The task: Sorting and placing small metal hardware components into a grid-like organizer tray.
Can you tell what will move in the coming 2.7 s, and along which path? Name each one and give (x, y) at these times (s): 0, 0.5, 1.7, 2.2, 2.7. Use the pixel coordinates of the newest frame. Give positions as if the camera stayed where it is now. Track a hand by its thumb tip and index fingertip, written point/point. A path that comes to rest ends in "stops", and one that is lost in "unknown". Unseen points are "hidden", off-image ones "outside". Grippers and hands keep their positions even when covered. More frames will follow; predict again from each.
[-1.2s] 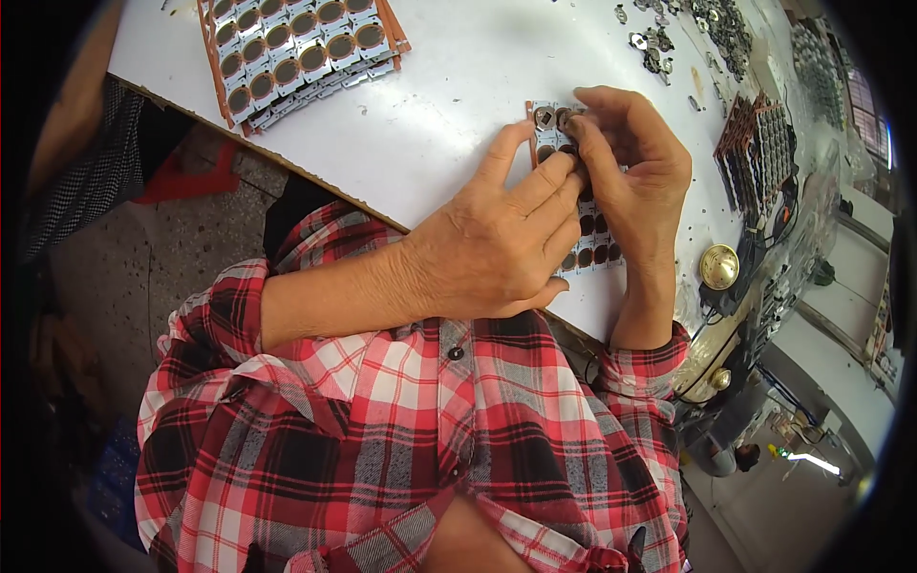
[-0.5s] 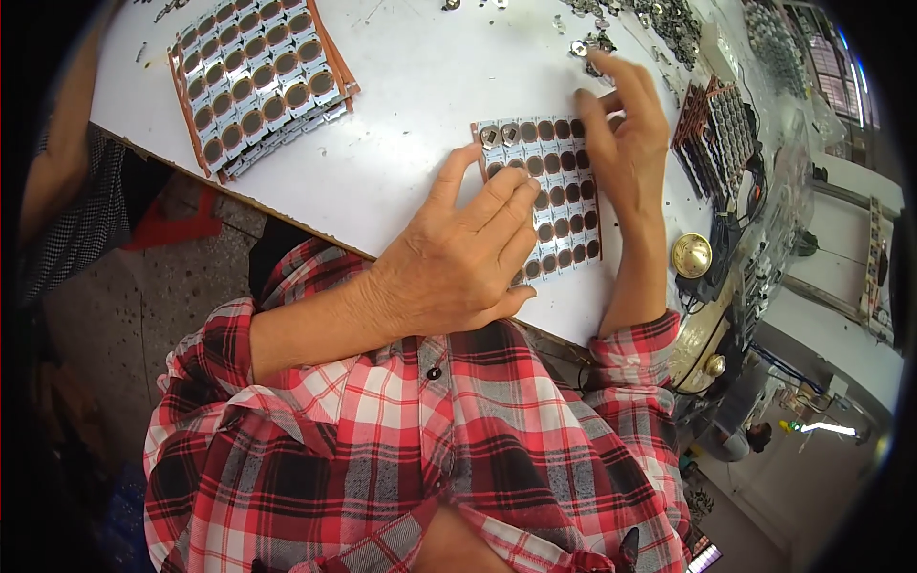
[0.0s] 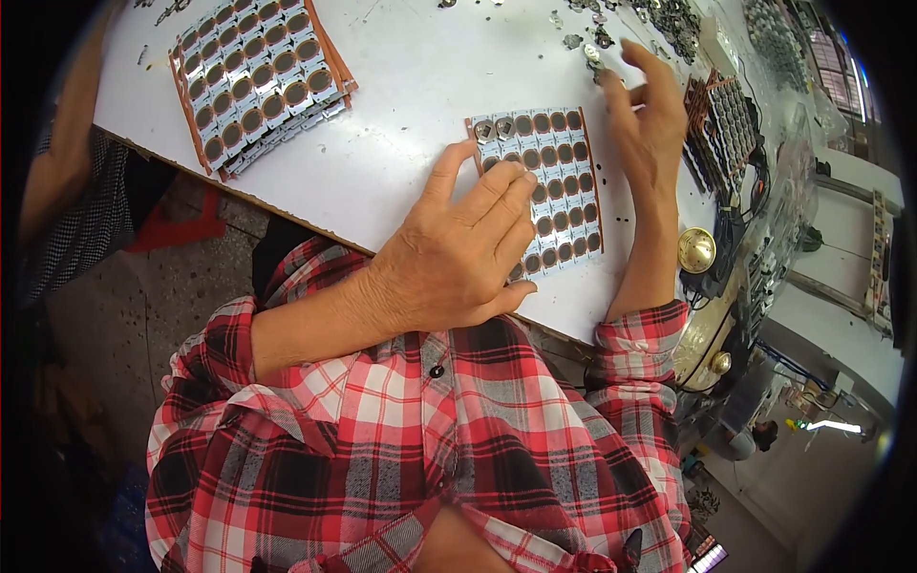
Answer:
small bunch of metal components: (600, 72) (615, 93) (572, 107) (592, 105) (593, 130)
left hand: (516, 286)/(519, 213) (507, 291)/(504, 226) (507, 290)/(510, 214) stops
right hand: (614, 77)/(623, 52) (651, 101)/(653, 90) (580, 107)/(571, 78) (628, 75)/(615, 63) (623, 127)/(623, 114)

